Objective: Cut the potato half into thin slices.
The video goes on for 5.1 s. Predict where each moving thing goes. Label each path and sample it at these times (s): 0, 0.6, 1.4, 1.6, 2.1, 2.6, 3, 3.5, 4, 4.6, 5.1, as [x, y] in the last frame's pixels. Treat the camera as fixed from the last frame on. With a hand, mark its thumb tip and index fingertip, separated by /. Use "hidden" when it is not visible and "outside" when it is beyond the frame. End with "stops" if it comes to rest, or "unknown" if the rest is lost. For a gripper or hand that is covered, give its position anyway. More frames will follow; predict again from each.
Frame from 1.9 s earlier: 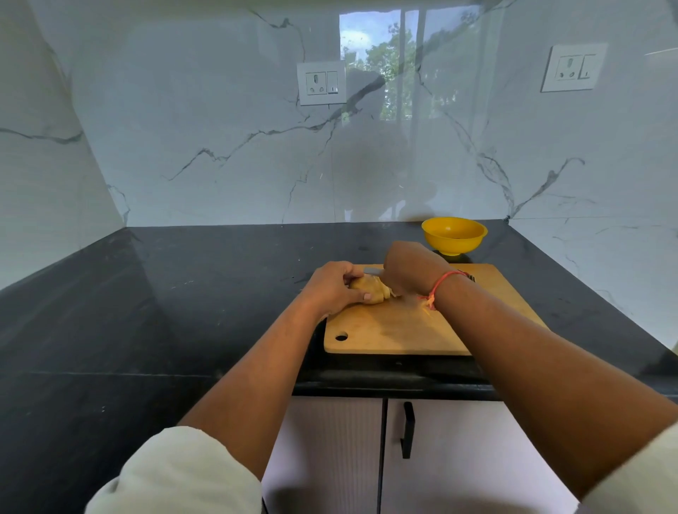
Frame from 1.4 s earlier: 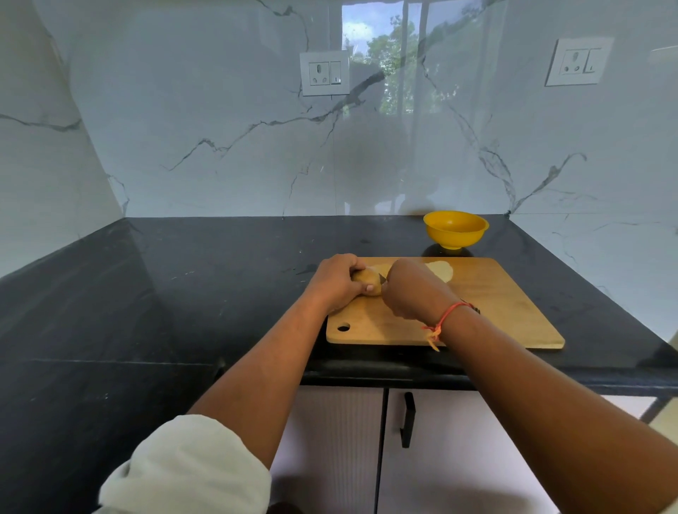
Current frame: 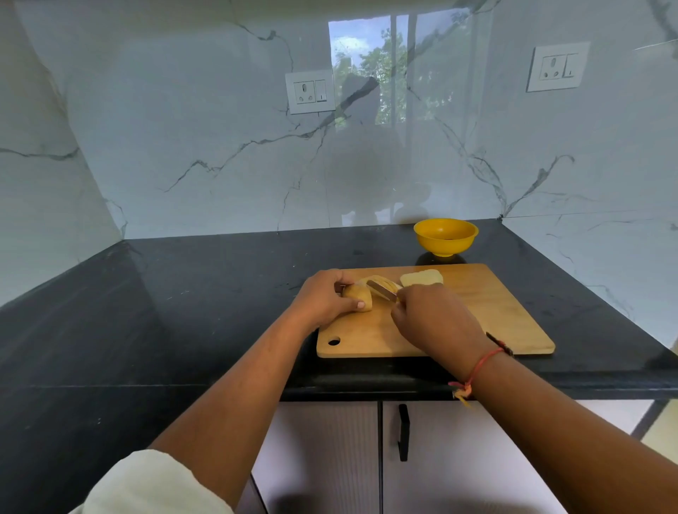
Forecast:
small kitchen knife: [387, 293] [366, 281] [375, 307] [379, 316] [389, 313] [367, 282] [364, 278] [356, 280] [366, 296] [381, 316] [374, 288]
right hand: [395, 299]/[401, 307] [375, 281]/[379, 286] [384, 316]/[387, 321] [390, 339]/[395, 336] [401, 322]/[402, 325] [376, 284]/[379, 288] [373, 278]/[378, 286] [361, 282]/[369, 284] [366, 302]/[375, 304] [397, 349]/[387, 318] [383, 292]/[388, 297]

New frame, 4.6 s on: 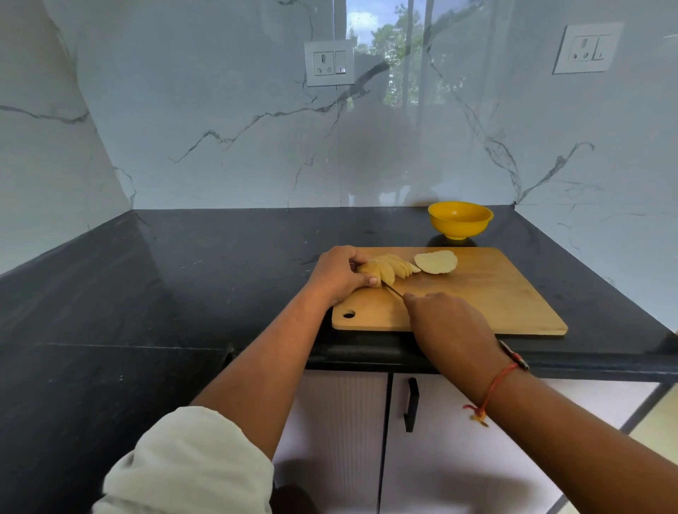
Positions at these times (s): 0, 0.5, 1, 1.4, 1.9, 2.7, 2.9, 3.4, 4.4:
small kitchen knife: [396, 293] [391, 265] [375, 257] [373, 260] [381, 276] [400, 283] [392, 259] [374, 258] [382, 285]
right hand: [411, 325]/[402, 295] [400, 268]/[404, 274] [383, 255]/[389, 264] [382, 260]/[387, 267] [386, 282]/[393, 285] [412, 289]/[411, 290] [401, 265]/[405, 274] [379, 263]/[385, 267] [395, 307]/[398, 302]

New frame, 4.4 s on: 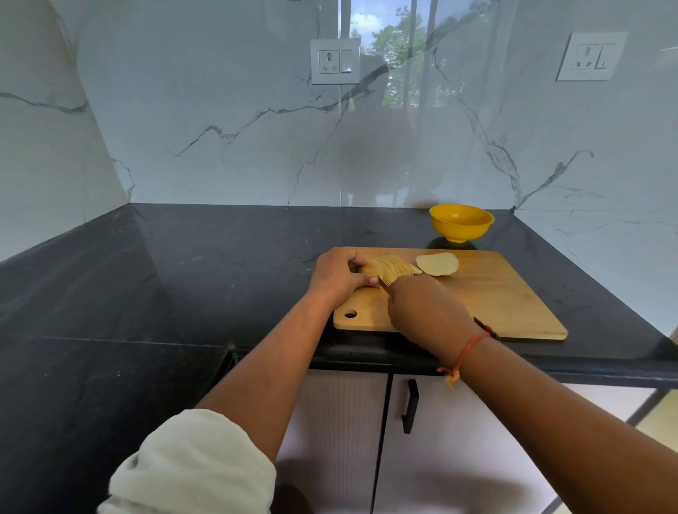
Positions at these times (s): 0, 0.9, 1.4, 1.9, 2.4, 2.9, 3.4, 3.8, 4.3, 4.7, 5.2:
small kitchen knife: [385, 285] [399, 287] [403, 277] [397, 277] [390, 268] [378, 269] [375, 268] [373, 266] [370, 268] [376, 280] [383, 298]
left hand: [377, 281]/[367, 264] [384, 282]/[368, 259] [372, 281]/[361, 267] [371, 263]/[362, 266] [365, 277]/[361, 265] [376, 285]/[363, 268] [376, 286]/[367, 275] [372, 283]/[366, 275] stops
right hand: [397, 307]/[400, 302] [412, 296]/[406, 297] [412, 283]/[407, 280] [405, 282]/[400, 281] [399, 273]/[394, 274] [383, 275]/[388, 276] [380, 273]/[389, 277] [386, 270]/[391, 276] [375, 276]/[384, 281] [380, 287]/[384, 292] [393, 319]/[392, 314]

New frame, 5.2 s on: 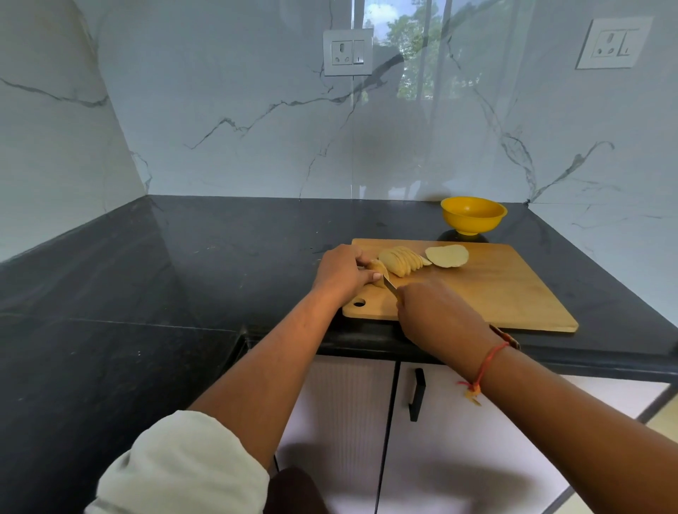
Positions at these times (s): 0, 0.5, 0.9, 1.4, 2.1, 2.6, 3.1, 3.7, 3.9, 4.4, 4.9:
small kitchen knife: [392, 288] [402, 284] [405, 279] [400, 272] [397, 273] [392, 266] [384, 270] [381, 272] [381, 272] [375, 271] [385, 285]
right hand: [401, 308]/[400, 304] [418, 305]/[409, 285] [415, 285]/[410, 289] [407, 279]/[403, 276] [404, 278]/[401, 281] [401, 270]/[399, 270] [391, 275]/[395, 277] [393, 286]/[397, 286] [392, 286]/[397, 285] [387, 284]/[389, 281] [397, 298]/[403, 300]

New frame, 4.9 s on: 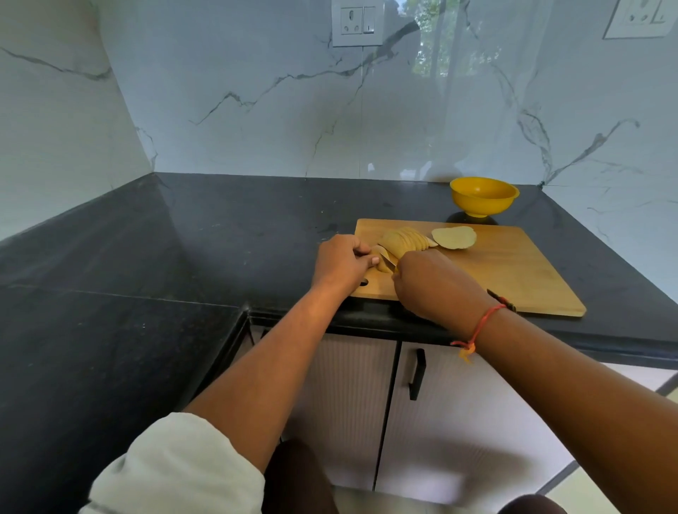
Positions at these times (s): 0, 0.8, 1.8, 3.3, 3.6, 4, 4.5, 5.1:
small kitchen knife: [389, 265] [412, 278] [468, 222] [490, 214] [479, 218] [469, 253] [463, 257] [459, 253]
potato half: [379, 260] [380, 257] [386, 241] hidden hidden [380, 238] stops
potato half: [453, 237] [453, 237] [453, 237] [438, 265] stops
left hand: [376, 256]/[372, 252] [376, 257]/[373, 247] [404, 249]/[386, 234] [432, 253]/[428, 248] [447, 274]/[444, 246] [455, 271]/[442, 247] [455, 271]/[439, 246] [449, 275]/[438, 250]
right hand: [400, 279]/[407, 281] [434, 292]/[431, 288] [475, 227]/[468, 238] [494, 225]/[485, 234] [486, 232]/[480, 235] [484, 260]/[472, 248] [478, 267]/[466, 266] [474, 261]/[470, 267]

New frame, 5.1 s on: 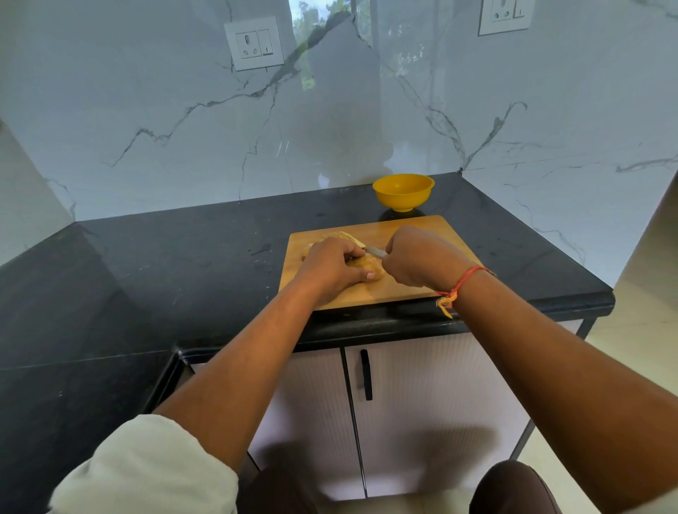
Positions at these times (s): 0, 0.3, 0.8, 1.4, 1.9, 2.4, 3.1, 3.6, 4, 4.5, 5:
small kitchen knife: [378, 252] [375, 252] [381, 276] [389, 278] [387, 256] [374, 255] [370, 261] [386, 283] [388, 278] [376, 251] [365, 253]
right hand: [391, 258]/[391, 263] [390, 258]/[390, 265] [392, 289]/[393, 287] [411, 308]/[398, 280] [398, 262]/[395, 266] [381, 259]/[385, 261] [378, 274]/[383, 273] [404, 312]/[393, 289] [408, 304]/[395, 281] [384, 258]/[387, 264] [370, 263]/[378, 261]

